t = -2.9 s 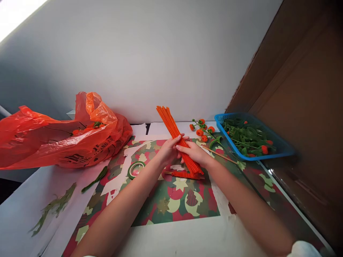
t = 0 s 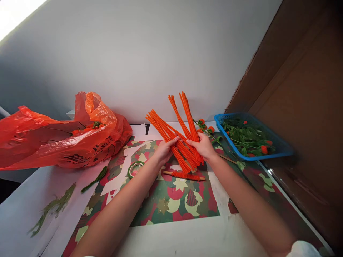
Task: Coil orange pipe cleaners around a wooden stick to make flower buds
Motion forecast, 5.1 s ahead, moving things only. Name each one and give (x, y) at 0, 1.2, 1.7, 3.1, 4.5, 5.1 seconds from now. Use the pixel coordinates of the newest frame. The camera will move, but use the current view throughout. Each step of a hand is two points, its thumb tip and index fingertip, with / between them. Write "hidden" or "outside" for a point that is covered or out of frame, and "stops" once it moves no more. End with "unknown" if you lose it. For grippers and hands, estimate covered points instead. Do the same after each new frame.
bundle of orange pipe cleaners: (178, 139) (176, 140) (180, 131) (173, 139) (165, 135) (158, 133)
left hand: (179, 138)/(179, 137) (176, 137)/(177, 135) (173, 136)/(173, 132) (179, 139)/(177, 137) (178, 136)/(177, 134) (145, 121)/(141, 100)
right hand: (184, 140)/(186, 135) (185, 143)/(186, 136) (189, 137)/(192, 132) (182, 143)/(183, 151) (177, 148)/(177, 139) (186, 153)/(183, 148)

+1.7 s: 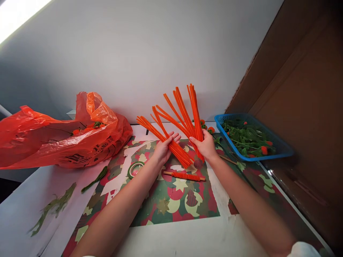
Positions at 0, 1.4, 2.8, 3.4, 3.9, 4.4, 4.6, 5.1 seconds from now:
bundle of orange pipe cleaners: (181, 131) (173, 140) (165, 135) (159, 133) (163, 138) (165, 145) (162, 141) (159, 142)
left hand: (173, 137)/(173, 132) (180, 139)/(178, 137) (178, 136)/(177, 134) (147, 121)/(142, 100) (154, 126)/(148, 115) (155, 144)/(144, 129) (150, 121)/(145, 124) (123, 108)/(121, 124)
right hand: (189, 137)/(193, 133) (183, 143)/(183, 152) (177, 148)/(177, 139) (186, 153)/(183, 149) (188, 155)/(183, 152) (187, 158)/(183, 156) stops

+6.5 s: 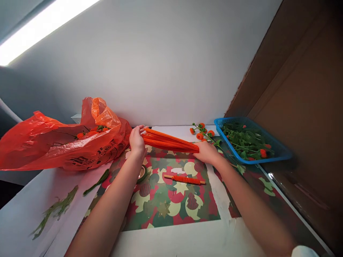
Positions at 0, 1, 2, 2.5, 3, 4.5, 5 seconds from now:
bundle of orange pipe cleaners: (170, 142) (179, 146) (182, 153) (184, 153) (181, 144) (174, 148) (174, 150)
left hand: (139, 127)/(143, 126) (169, 149)/(172, 146) (179, 156)/(177, 154) (180, 157)/(179, 154) (165, 146)/(166, 145) (179, 158)/(172, 142) (176, 158)/(169, 143)
right hand: (196, 153)/(192, 150) (196, 152)/(193, 150) (190, 155)/(187, 151) (188, 155)/(187, 154) (198, 147)/(197, 143) (180, 157)/(183, 144) (185, 158)/(187, 144)

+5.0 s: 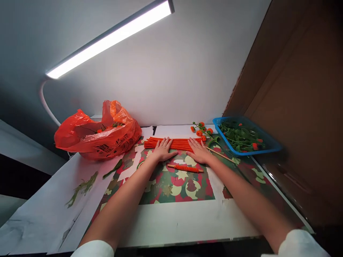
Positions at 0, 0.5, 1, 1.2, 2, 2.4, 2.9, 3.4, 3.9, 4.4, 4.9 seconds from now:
wooden stick with orange coils: (185, 168) (185, 167) (180, 163) (179, 161) (178, 158) (178, 160) (179, 159) (180, 163) (180, 166) stops
left hand: (178, 152)/(172, 139) (175, 168)/(176, 160) (174, 163)/(174, 163) (172, 160)/(171, 159) (169, 160)/(167, 159) (169, 161)/(169, 159) (168, 161)/(168, 160) (172, 165)/(172, 165) (176, 167)/(177, 164) (177, 168)/(178, 165) (178, 168)/(180, 166)
right hand: (185, 151)/(187, 140) (193, 152)/(190, 149) (184, 167)/(184, 165) (185, 164)/(184, 164) (190, 160)/(188, 160) (189, 163)/(187, 163) (190, 161)/(189, 158) (188, 166)/(187, 160) (186, 169)/(185, 165) (185, 170)/(183, 169) (187, 170)/(182, 171)

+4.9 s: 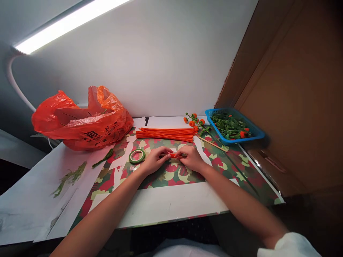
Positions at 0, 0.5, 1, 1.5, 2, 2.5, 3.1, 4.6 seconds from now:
wooden stick with orange coils: (173, 155) (174, 154) (173, 147) (173, 149) (174, 151) (174, 151) (175, 149) (176, 146)
left hand: (171, 155)/(173, 153) (171, 154)/(171, 153) (164, 149)/(164, 149) (165, 151)/(166, 150) (167, 152)/(167, 151) (169, 152)/(168, 151) (168, 154)/(168, 153) (167, 150)/(166, 149)
right hand: (180, 157)/(175, 158) (179, 156)/(176, 157) (183, 143)/(183, 145) (180, 147)/(182, 147) (179, 150)/(181, 148) (180, 150)/(181, 149) (183, 147)/(184, 146) (186, 141)/(187, 142)

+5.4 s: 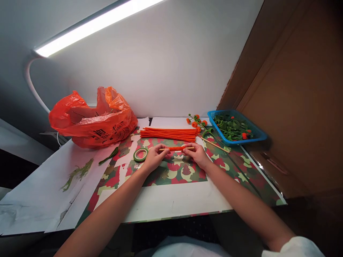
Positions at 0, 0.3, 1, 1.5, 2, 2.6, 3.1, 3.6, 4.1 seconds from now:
wooden stick with orange coils: (176, 148) (176, 150) (176, 150) (176, 150) (176, 150) (181, 160) (176, 157) (175, 152) (175, 153)
left hand: (171, 149)/(169, 151) (170, 149)/(168, 151) (170, 150)/(166, 154) (169, 149)/(164, 155) (170, 150)/(169, 150) (173, 156)/(172, 158) (172, 155)/(168, 158) (172, 151)/(165, 156) (170, 149)/(167, 158)
right hand: (182, 150)/(184, 148) (182, 152)/(183, 150) (183, 151)/(183, 150) (183, 152)/(183, 153) (182, 152)/(186, 153) (181, 158)/(179, 167) (178, 159)/(179, 165) (178, 153)/(178, 155) (177, 153)/(178, 155)

